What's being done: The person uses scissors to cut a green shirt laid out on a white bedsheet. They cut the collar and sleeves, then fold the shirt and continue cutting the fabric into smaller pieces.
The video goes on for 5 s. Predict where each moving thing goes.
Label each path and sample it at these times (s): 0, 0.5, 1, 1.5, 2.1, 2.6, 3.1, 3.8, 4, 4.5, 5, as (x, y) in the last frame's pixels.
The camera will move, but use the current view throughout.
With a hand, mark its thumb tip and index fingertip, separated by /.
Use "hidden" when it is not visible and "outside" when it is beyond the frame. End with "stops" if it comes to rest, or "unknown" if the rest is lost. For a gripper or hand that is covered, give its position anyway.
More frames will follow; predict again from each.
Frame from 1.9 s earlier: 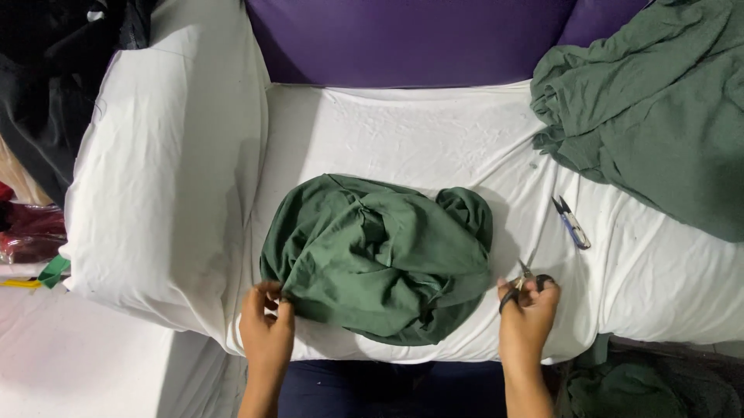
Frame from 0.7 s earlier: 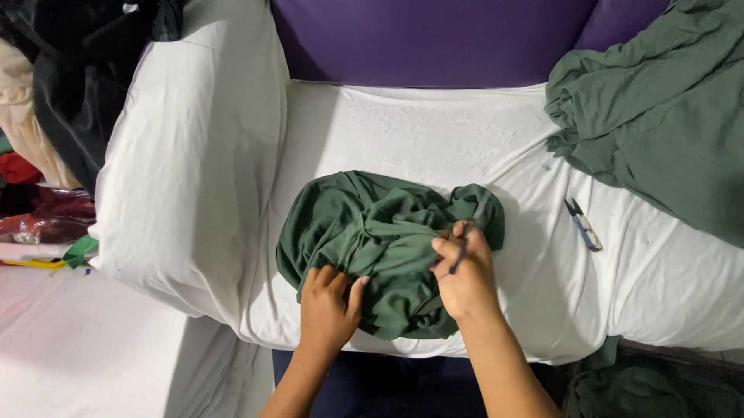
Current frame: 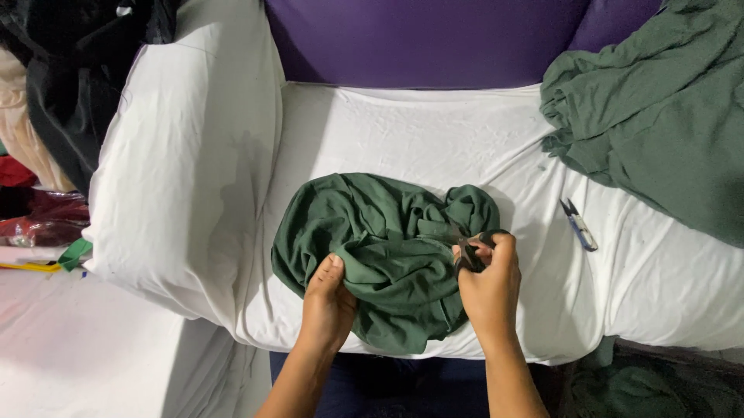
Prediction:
green shirt: (384, 253) (384, 254) (384, 254) (384, 256) (381, 250) (399, 267) (439, 249) (386, 211) (389, 221) (392, 227) (395, 228)
black-handled scissors: (467, 245) (452, 261) (467, 261) (486, 260) (451, 313) (524, 275) (575, 187) (412, 265) (512, 248) (468, 294) (472, 302)
left hand: (340, 258)/(352, 263) (342, 271)/(342, 267) (381, 308)/(378, 298) (377, 342)/(382, 318) (406, 306)/(401, 308) (357, 313)/(344, 252) (356, 273)/(357, 277) (353, 274)/(340, 249) (303, 275)/(303, 269) (329, 308)/(332, 277) (303, 277)/(297, 268)
right hand: (454, 253)/(481, 240) (421, 265)/(439, 260) (433, 265)/(444, 265) (454, 258)/(474, 259) (426, 308)/(448, 292) (488, 283)/(531, 257) (525, 203)/(554, 172) (412, 270)/(429, 255) (487, 244)/(508, 239) (449, 300)/(465, 279) (447, 303)/(471, 293)

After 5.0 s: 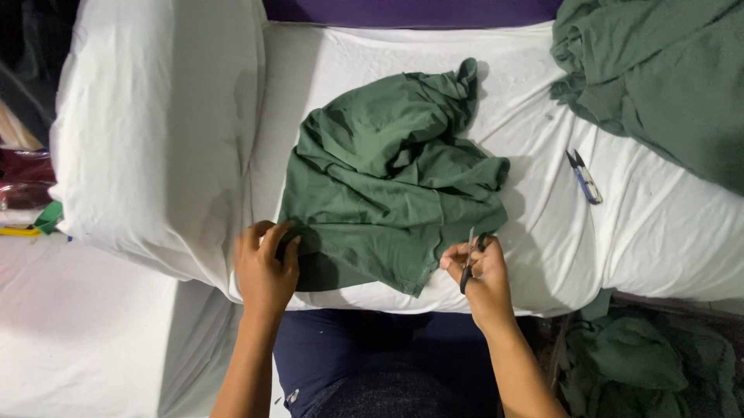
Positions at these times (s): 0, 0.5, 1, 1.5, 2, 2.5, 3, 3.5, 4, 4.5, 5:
black-handled scissors: (470, 258) (489, 281) (459, 294) (435, 269) (453, 260) (449, 302) (454, 299) (465, 299) (450, 285) (435, 309) (418, 309)
left hand: (293, 237)/(286, 227) (387, 280)/(386, 291) (363, 271)/(358, 289) (360, 273)/(373, 267) (384, 291)/(378, 270) (378, 290)/(383, 261) (395, 289)/(387, 263) (388, 288)/(388, 256) (386, 290)/(387, 266) (392, 295)/(377, 257) (390, 295)/(379, 258)
right hand: (444, 260)/(469, 249) (447, 289)/(481, 266) (444, 306)/(452, 305) (413, 273)/(441, 260) (423, 268)/(446, 258) (420, 308)/(439, 293) (423, 300)/(447, 291) (435, 301)/(456, 288) (429, 291)/(451, 282) (413, 316)/(439, 299) (407, 320)/(436, 313)

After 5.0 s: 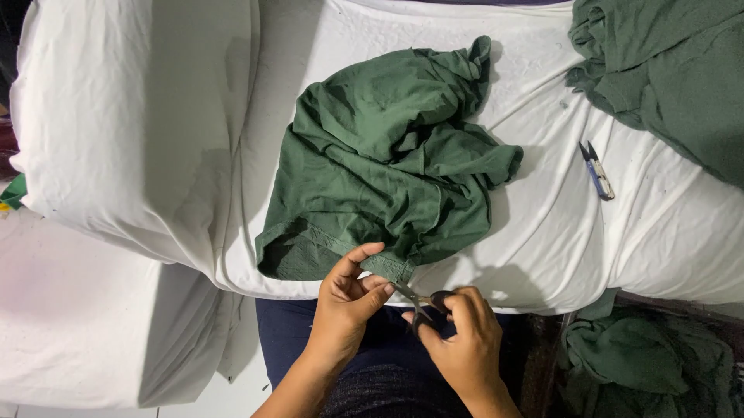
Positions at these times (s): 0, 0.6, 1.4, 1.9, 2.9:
black-handled scissors: (420, 303) (428, 257) (445, 256) (433, 269) (426, 272)
left hand: (391, 288)/(381, 248) (363, 269)/(349, 259) (401, 277)/(398, 263) (399, 274)/(394, 266) (400, 275)/(403, 263)
right hand: (407, 315)/(440, 308) (407, 273)/(433, 258) (421, 264)/(441, 256) (416, 275)/(444, 267) (407, 281)/(439, 267)

